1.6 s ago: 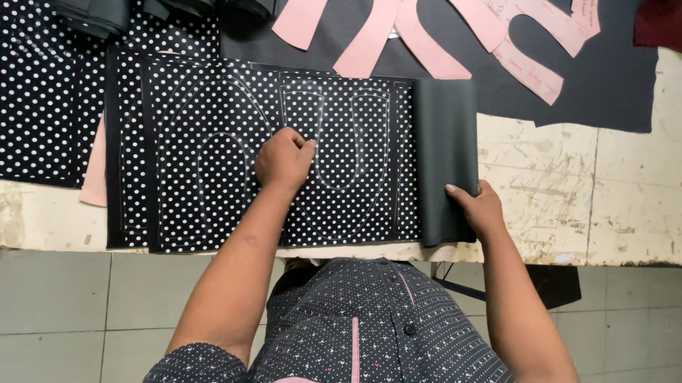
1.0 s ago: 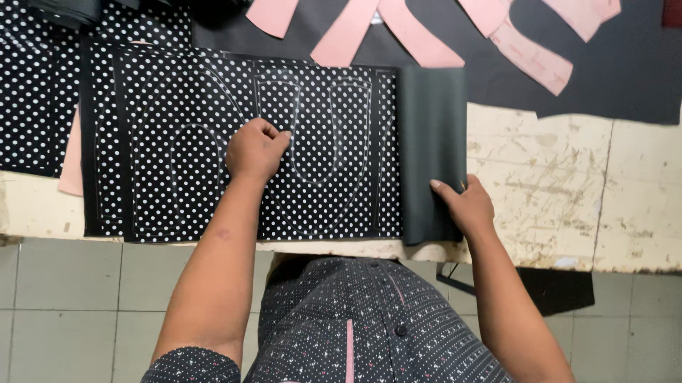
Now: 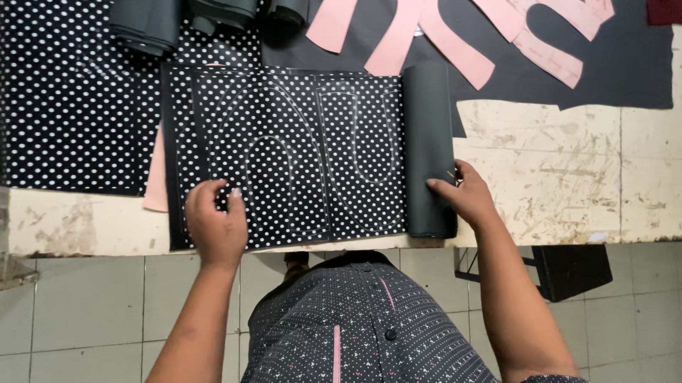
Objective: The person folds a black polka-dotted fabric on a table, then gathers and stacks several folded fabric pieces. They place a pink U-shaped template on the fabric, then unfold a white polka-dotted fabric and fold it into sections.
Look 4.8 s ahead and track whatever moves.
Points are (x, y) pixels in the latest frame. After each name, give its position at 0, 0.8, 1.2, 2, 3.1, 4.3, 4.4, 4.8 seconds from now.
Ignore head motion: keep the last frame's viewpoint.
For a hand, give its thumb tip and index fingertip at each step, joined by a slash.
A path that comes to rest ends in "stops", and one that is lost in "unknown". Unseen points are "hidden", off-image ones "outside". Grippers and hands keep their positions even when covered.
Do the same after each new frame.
dark-backed polka-dot fabric roll: (320, 156) (290, 155) (359, 158) (358, 164) (352, 143) (376, 77) (375, 80) (373, 70)
dark-backed polka-dot fabric roll: (145, 26) (145, 26) (145, 26) (145, 26) (145, 26) outside outside outside
left hand: (235, 191)/(223, 182) (225, 204)/(212, 191) (293, 222)/(286, 199) (349, 200)/(334, 178) (349, 185)/(352, 161) outside outside (153, 51)/(144, 29)
right hand: (432, 181)/(457, 161) (382, 181)/(394, 174) (447, 179)/(460, 178) (377, 214)/(376, 200) (367, 202)/(369, 163) (383, 111)/(387, 104) (383, 115)/(387, 106) (381, 109)/(383, 95)

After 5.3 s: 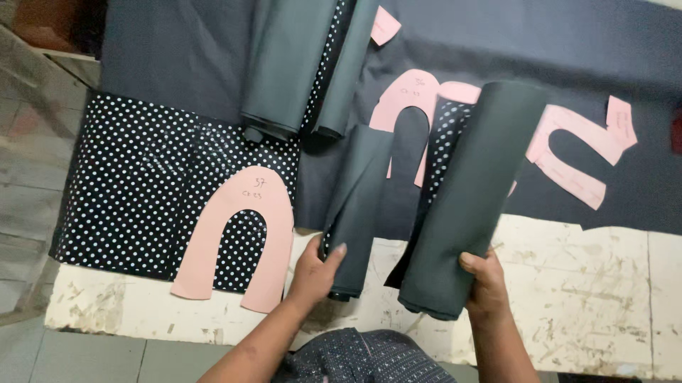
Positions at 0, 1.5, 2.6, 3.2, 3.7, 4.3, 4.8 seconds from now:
dark-backed polka-dot fabric roll: (471, 200) (485, 225) (487, 233) (558, 285) outside stops
dark-backed polka-dot fabric roll: (355, 211) (366, 227) (330, 290) (349, 299) (409, 319) (415, 305) (406, 303)
left hand: (341, 248)/(336, 239) (305, 255)/(314, 248) (258, 312)/(251, 275) (305, 316)/(292, 295) outside (325, 325)/(309, 298) (325, 324)/(310, 296)
right hand: (463, 254)/(454, 229) (486, 264)/(505, 253) (412, 296)/(432, 281) (549, 288)/(550, 281) (613, 328)/(625, 331) (450, 324)/(464, 304) (452, 319)/(459, 299)

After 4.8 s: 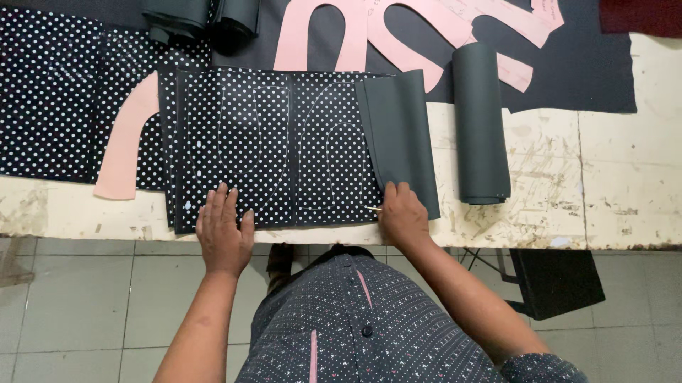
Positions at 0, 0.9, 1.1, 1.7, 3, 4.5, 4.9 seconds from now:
dark-backed polka-dot fabric roll: (300, 149) (333, 146) (331, 148) (332, 145) (334, 138) (330, 151) (330, 144)
left hand: (250, 209)/(234, 185) (252, 213)/(235, 186) (252, 212)/(235, 186) (251, 213)/(234, 188) (184, 174)/(188, 163) (189, 205)/(161, 198) (197, 198)/(160, 188)
right hand: (384, 206)/(390, 186) (489, 170)/(498, 170) (483, 177)/(502, 175) (486, 182)/(498, 185) (536, 65)/(530, 58) (471, 164)/(490, 160) (470, 151)/(502, 144)

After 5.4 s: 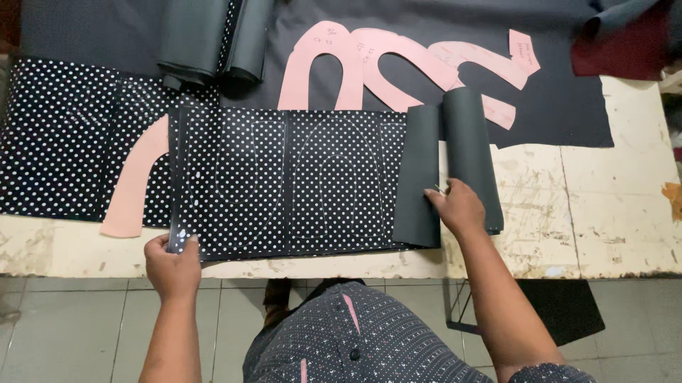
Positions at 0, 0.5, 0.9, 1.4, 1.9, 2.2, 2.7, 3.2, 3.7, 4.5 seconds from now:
dark-backed polka-dot fabric roll: (472, 154) (472, 154) (472, 154) (472, 154) (472, 154) (472, 154) (466, 162) (361, 138) (294, 138) (292, 161)
dark-backed polka-dot fabric roll: (307, 181) (289, 182) (290, 181) (283, 182) (255, 179) (244, 175) (285, 179) (288, 158) (269, 155) (276, 176)
dark-backed polka-dot fabric roll: (195, 40) (195, 40) (195, 40) (195, 40) (195, 40) (195, 40) (195, 40) (195, 40) (195, 40) outside
left hand: (196, 231)/(167, 234) (195, 236)/(196, 231) (198, 244)/(198, 231) (191, 239)/(198, 234) (210, 239)/(216, 225) (240, 233)/(243, 227) (291, 208)/(252, 187) (293, 184)/(278, 164) (222, 106)/(220, 105) (189, 0)/outside
right hand: (427, 192)/(450, 181) (380, 193)/(401, 176) (391, 182)/(408, 185) (366, 194)/(386, 186) (296, 222)/(310, 208) (388, 182)/(399, 176) (461, 187)/(489, 175) (381, 176)/(367, 167) (304, 170)/(311, 162) (298, 197)/(321, 186)

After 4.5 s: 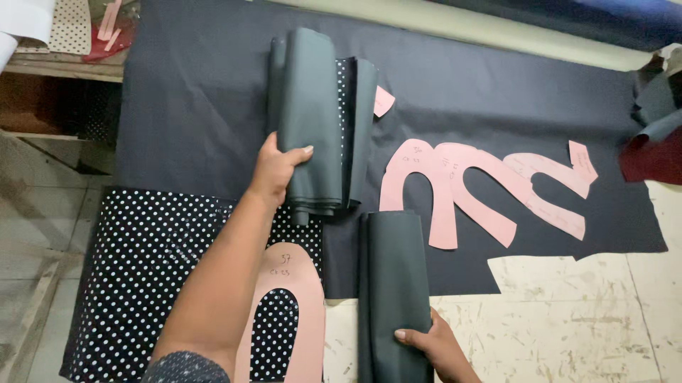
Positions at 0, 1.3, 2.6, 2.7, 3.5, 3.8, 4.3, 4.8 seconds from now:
dark-backed polka-dot fabric roll: (399, 298) (500, 318) (442, 266) (459, 249) (383, 135) (384, 142) (435, 273) outside
dark-backed polka-dot fabric roll: (364, 298) (447, 317) (411, 248) (424, 225) (354, 133) (353, 137) (395, 274) outside
dark-backed polka-dot fabric roll: (312, 122) (404, 351) (386, 248) (395, 224) (327, 131) (327, 134) (360, 286) outside
pair of dark gray fabric rolls: (360, 128) (360, 128) (360, 128) (360, 128) (301, 106) (308, 113) (338, 252) outside
left hand: (312, 146)/(300, 128) (359, 340)/(371, 306) (367, 247)/(394, 255) (377, 207)/(402, 230) (302, 116)/(312, 130) (313, 135)/(327, 136) (314, 309)/(358, 282) outside
right hand: (402, 333)/(410, 307) (500, 368)/(490, 325) (418, 315)/(403, 280) (425, 294)/(415, 263) (388, 148)/(373, 157) (389, 174)/(378, 176) (438, 320)/(419, 280) outside

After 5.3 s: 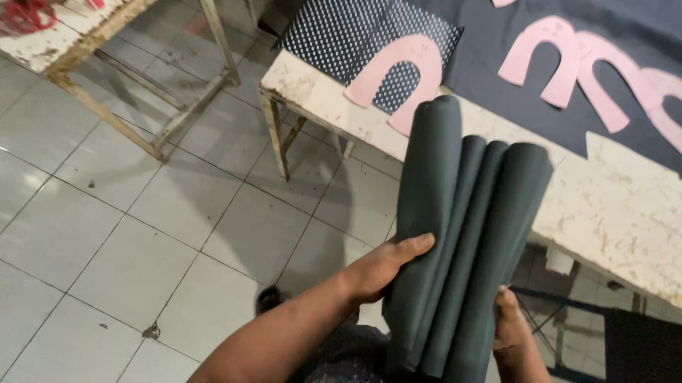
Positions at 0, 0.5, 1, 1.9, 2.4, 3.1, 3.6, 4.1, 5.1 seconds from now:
dark-backed polka-dot fabric roll: (501, 255) (337, 318) (301, 336) (473, 336) outside outside outside outside outside
dark-backed polka-dot fabric roll: (467, 253) (313, 315) (277, 332) (441, 301) outside outside outside outside outside
dark-backed polka-dot fabric roll: (444, 250) (302, 314) (266, 329) (424, 285) (607, 371) outside (664, 371) (651, 368) (645, 372)
pair of dark gray fabric rolls: (424, 218) (281, 290) (247, 303) (437, 227) (649, 336) outside (672, 356) (660, 353) (647, 345)
left hand: (427, 239)/(446, 252) (278, 309)/(297, 324) (247, 318)/(262, 340) (395, 295)/(379, 299) (636, 349)/(587, 358) outside outside/(664, 348) (662, 346)/(635, 330) (646, 338)/(618, 327)
right hand: (503, 284)/(468, 274) (338, 343)/(340, 344) (301, 347)/(299, 347) outside/(476, 334) outside outside outside outside outside

